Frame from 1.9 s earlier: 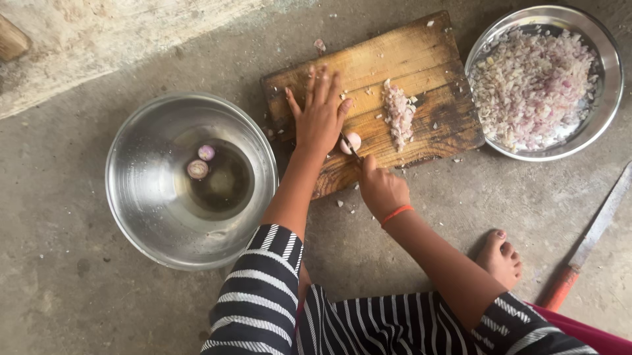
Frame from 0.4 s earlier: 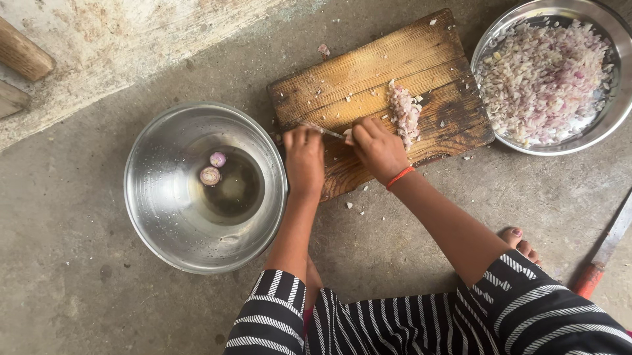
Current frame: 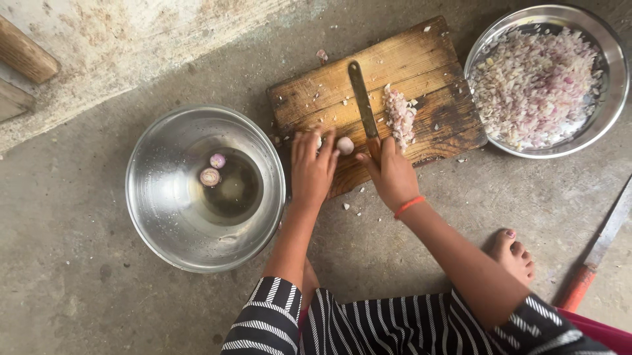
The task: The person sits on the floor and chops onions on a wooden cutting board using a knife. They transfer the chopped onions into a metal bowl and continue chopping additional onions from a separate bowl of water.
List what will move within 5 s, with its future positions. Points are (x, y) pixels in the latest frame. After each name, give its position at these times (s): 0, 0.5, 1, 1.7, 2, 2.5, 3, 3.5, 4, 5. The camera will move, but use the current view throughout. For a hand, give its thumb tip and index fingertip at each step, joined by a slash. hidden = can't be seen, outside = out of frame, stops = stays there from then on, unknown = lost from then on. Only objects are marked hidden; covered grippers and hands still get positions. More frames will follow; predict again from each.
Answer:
small wooden-handled knife: (364, 111) (359, 148) (359, 146) (352, 149) (350, 135) (348, 142) (350, 140) (395, 122) (359, 107) (370, 117)
peeled onion half: (345, 146) (349, 150) (350, 152) (351, 154) (351, 147) (354, 156) (358, 150) (359, 149) (358, 146) (358, 140)
left hand: (338, 150)/(333, 128) (348, 160)/(346, 141) (347, 160)/(345, 147) (341, 163)/(343, 149) (343, 158)/(343, 148) (340, 158)/(342, 145) (345, 158)/(342, 145) (348, 157)/(339, 131) (346, 152)/(355, 146) (348, 142)/(357, 135)
right hand: (360, 155)/(382, 152) (369, 183)/(383, 183) (369, 185)/(382, 184) (360, 188)/(372, 186) (360, 171)/(373, 172) (355, 182)/(368, 177) (367, 163)/(367, 178) (374, 166)/(384, 158) (362, 155)/(378, 143) (365, 157)/(382, 153)

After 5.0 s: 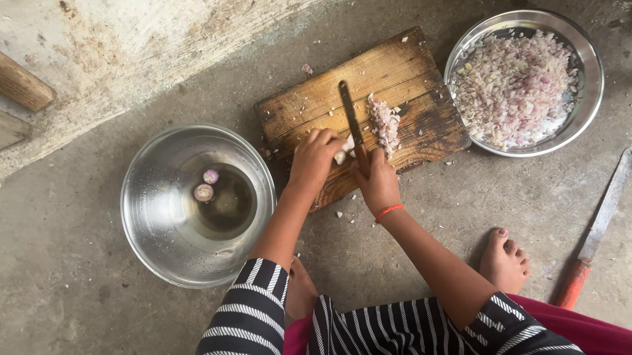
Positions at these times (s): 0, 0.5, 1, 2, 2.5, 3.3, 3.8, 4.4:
small wooden-handled knife: (354, 126) (365, 103) (361, 120) (357, 145) (358, 145) (353, 136) stops
peeled onion half: (344, 149) (346, 143) (349, 136) (345, 143) stops
left hand: (335, 152)/(343, 145) (333, 150)/(348, 139) (354, 151)/(348, 133) (342, 143)/(344, 131) (343, 142)/(340, 136) stops
right hand: (352, 166)/(368, 160) (366, 153)/(378, 137) (373, 155)/(388, 154) (367, 179)/(382, 185) (366, 179)/(384, 177) (360, 165)/(374, 172) (357, 173)/(372, 174) (360, 172)/(375, 178)

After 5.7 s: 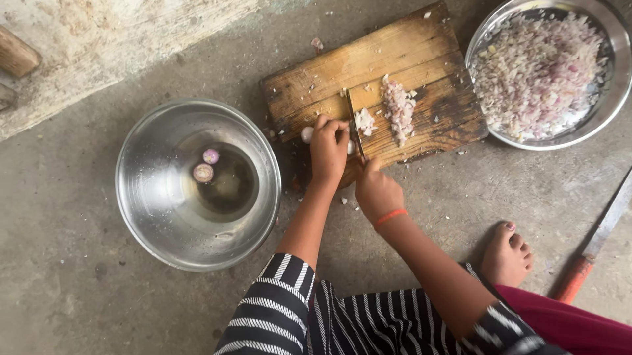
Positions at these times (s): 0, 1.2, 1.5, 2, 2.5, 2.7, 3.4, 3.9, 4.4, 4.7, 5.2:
small wooden-handled knife: (355, 129) (356, 118) (357, 134) (354, 123) (353, 126) (354, 133) (353, 130) (350, 133) (347, 135) (352, 126) (379, 146)
left hand: (346, 129)/(345, 126) (344, 130)/(346, 126) (345, 149)/(344, 143) (347, 145)/(347, 143) (345, 144)/(345, 140) (346, 145)/(345, 141) (342, 144)/(340, 143) (342, 144)/(341, 143) (342, 144)/(340, 144) (344, 140)/(341, 138) (363, 135)/(370, 138)
right hand: (361, 170)/(374, 168) (361, 155)/(375, 162) (364, 167)/(379, 173) (361, 166)/(377, 171) (361, 165)/(374, 170) (359, 169)/(373, 170) (359, 168)/(372, 175) (357, 172)/(371, 171) (356, 172)/(369, 172) (359, 158)/(362, 168) (378, 159)/(394, 158)

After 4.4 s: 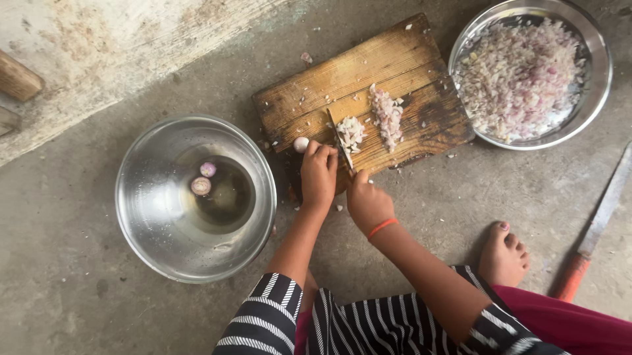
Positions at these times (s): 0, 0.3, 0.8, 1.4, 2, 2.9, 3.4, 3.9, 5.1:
small wooden-handled knife: (341, 144) (344, 134) (370, 153) (392, 125) (376, 143) (355, 136) (355, 138) (353, 143) (345, 141)
left hand: (335, 152)/(334, 153) (337, 149)/(334, 147) (354, 143)/(362, 146) (362, 158)/(377, 146) (354, 155)/(363, 144) (345, 150)/(347, 143) (344, 144)/(344, 142) (344, 142)/(342, 143) (326, 148)/(330, 143)
right hand: (351, 179)/(364, 179) (352, 166)/(356, 175) (370, 166)/(386, 164) (414, 163)/(428, 164) (379, 177)/(393, 185) (362, 173)/(380, 172) (358, 176)/(373, 180) (359, 179)/(372, 181) (353, 178)/(366, 188)

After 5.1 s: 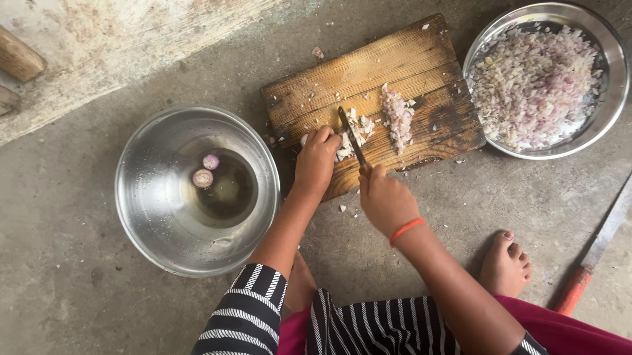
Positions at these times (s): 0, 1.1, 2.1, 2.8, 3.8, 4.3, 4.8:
small wooden-handled knife: (354, 142) (347, 150) (341, 154) (347, 136) (368, 133) (374, 138) (359, 147)
peeled onion half: (354, 132) (355, 132) (353, 132) (356, 130) (367, 135) (353, 141) (353, 138)
left hand: (334, 149)/(338, 144) (335, 160)/(334, 145) (332, 155)/(329, 153) (342, 145)/(338, 141) (358, 135)/(360, 130) (341, 138)/(347, 123) (332, 132)/(335, 115)
right hand: (360, 181)/(372, 191) (353, 192)/(368, 195) (346, 189)/(361, 192) (357, 172)/(370, 174) (374, 172)/(389, 175) (377, 178)/(393, 181) (364, 185)/(379, 188)

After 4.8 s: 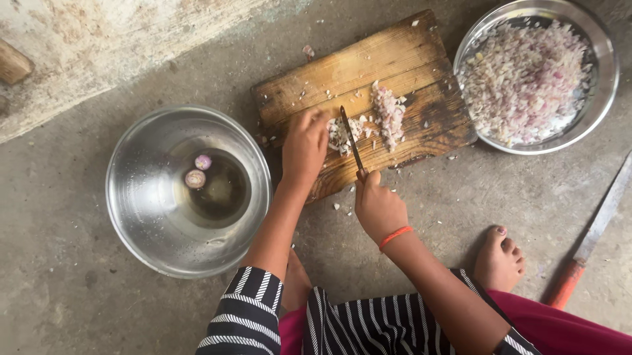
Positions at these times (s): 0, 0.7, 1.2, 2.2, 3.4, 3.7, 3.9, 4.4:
small wooden-handled knife: (353, 143) (326, 157) (368, 129) (342, 147) (336, 138) (343, 145) (346, 144) (384, 140)
peeled onion half: (347, 134) (346, 132) (378, 117) hidden hidden hidden hidden hidden
peeled onion half: hidden (305, 140) (317, 143) (334, 147) (329, 151) (334, 146) (344, 144) (339, 148)
left hand: (325, 128)/(328, 111) (301, 121)/(299, 111) (322, 147)/(316, 138) (325, 153)/(327, 147) (326, 151)/(328, 147) (327, 130)/(317, 117) (337, 124)/(342, 119) (338, 146)/(349, 137)
right hand: (358, 181)/(374, 184) (341, 192)/(355, 192) (371, 174)/(382, 174) (346, 184)/(358, 192) (340, 177)/(346, 185) (360, 166)/(355, 187) (369, 159)/(365, 178) (399, 158)/(396, 180)

